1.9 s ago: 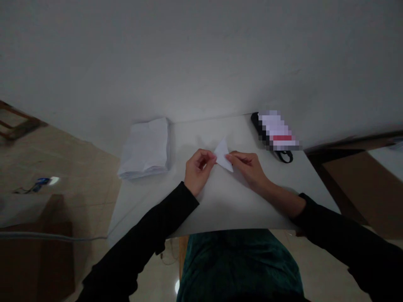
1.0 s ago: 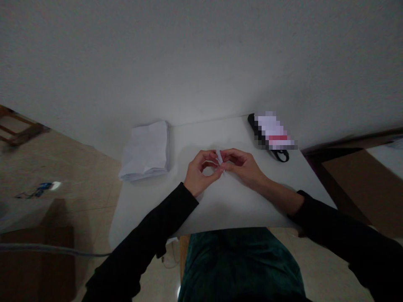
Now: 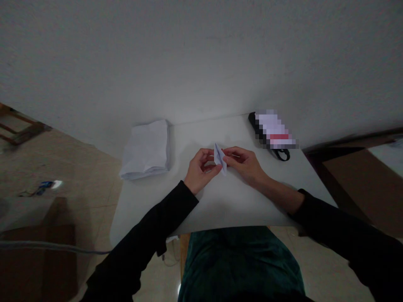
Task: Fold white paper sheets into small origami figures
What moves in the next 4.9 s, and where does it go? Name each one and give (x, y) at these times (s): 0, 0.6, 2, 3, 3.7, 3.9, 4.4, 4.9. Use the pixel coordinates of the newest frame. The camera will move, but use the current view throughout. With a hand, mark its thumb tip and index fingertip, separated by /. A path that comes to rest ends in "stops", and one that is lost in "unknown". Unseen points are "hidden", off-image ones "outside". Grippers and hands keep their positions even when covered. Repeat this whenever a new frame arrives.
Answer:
white origami paper boat: (220, 159) (220, 164) (227, 167) stops
left hand: (225, 167)/(215, 157) (217, 164)/(215, 155) (227, 171)/(219, 149) (224, 166)/(223, 168) (223, 166)/(222, 163) (225, 167)/(222, 167) (224, 169)/(224, 170) (227, 173)/(226, 171)
right hand: (222, 160)/(222, 155) (222, 162)/(221, 155) (224, 163)/(226, 154) (223, 162)/(223, 162) (226, 163)/(224, 166) (224, 167)/(223, 168) (231, 163)/(228, 164) (230, 164)/(228, 166)

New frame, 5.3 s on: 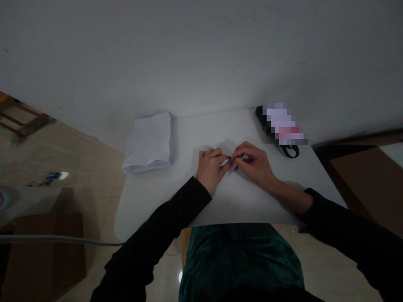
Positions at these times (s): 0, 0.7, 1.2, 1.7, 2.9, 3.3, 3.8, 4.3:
white origami paper boat: (229, 164) (231, 164) (230, 163) (233, 163) (208, 161) (205, 166) (207, 160) (210, 162)
left hand: (232, 162)/(231, 163) (231, 160)/(228, 162) (234, 162)/(229, 162) (232, 160)/(233, 162) (195, 142)/(207, 151) (193, 140)/(214, 147) (192, 142)/(215, 145) (197, 145)/(217, 143)
right hand: (236, 159)/(233, 162) (235, 159)/(232, 160) (235, 158)/(232, 159) (236, 159)/(231, 160) (211, 158)/(210, 169) (201, 168)/(202, 169) (208, 162)/(211, 165) (207, 161)/(207, 164)

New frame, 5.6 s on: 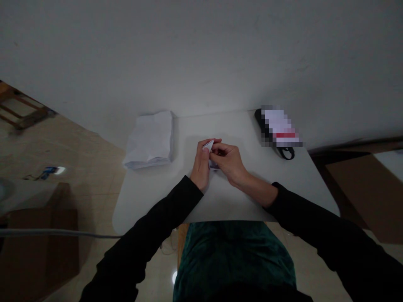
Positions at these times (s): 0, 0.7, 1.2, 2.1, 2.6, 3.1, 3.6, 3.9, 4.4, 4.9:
left hand: (204, 148)/(215, 143) (208, 150)/(214, 142) (214, 150)/(216, 140) (216, 152)/(220, 142) (209, 147)/(214, 139) (207, 142)/(213, 142) (208, 143)/(210, 139) (209, 146)/(208, 136) (208, 146)/(207, 142) (212, 145)/(216, 150)
right hand: (207, 154)/(208, 154) (209, 153)/(211, 156) (210, 154)/(213, 157) (212, 155)/(213, 157) (211, 143)/(210, 149) (213, 141)/(215, 139) (211, 143)/(211, 145) (210, 147)/(211, 148) (208, 150)/(209, 150) (215, 141)/(216, 144)

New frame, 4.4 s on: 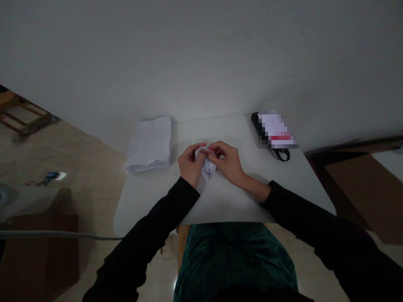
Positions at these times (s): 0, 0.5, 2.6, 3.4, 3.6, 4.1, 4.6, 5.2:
white origami paper boat: (207, 162) (211, 158) (209, 150) (208, 152) stops
left hand: (206, 149)/(205, 146) (210, 148)/(214, 153) (210, 157)/(212, 150) (207, 153)/(209, 149) (208, 150)/(210, 150) (211, 149)/(209, 149) (207, 146)/(206, 151) (206, 148)/(208, 154)
right hand: (206, 153)/(207, 153) (212, 145)/(214, 147) (211, 161)/(208, 146) (210, 153)/(209, 150) (212, 152)/(212, 152) stops

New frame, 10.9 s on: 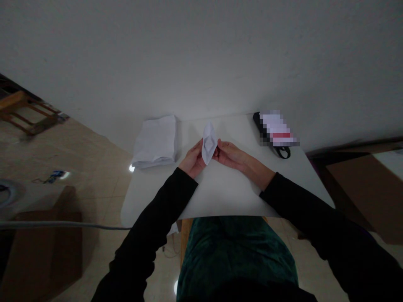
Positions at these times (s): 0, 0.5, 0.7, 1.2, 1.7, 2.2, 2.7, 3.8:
white origami paper boat: (209, 144) (210, 145) (208, 145) (213, 166) (213, 166) (214, 158) (212, 153) (212, 149)
left hand: (207, 142)/(212, 140) (203, 138)/(207, 136) (202, 138)/(206, 136) (199, 138)/(201, 139) (208, 150)/(205, 146) (212, 152)/(209, 139) (211, 147)/(202, 132) (211, 149)/(207, 150)
right hand: (217, 140)/(215, 148) (215, 144)/(212, 147) (212, 144)/(212, 147) (216, 137)/(211, 145) (226, 146)/(221, 144) (215, 160)/(215, 157) (212, 147)/(216, 151) (218, 148)/(220, 147)

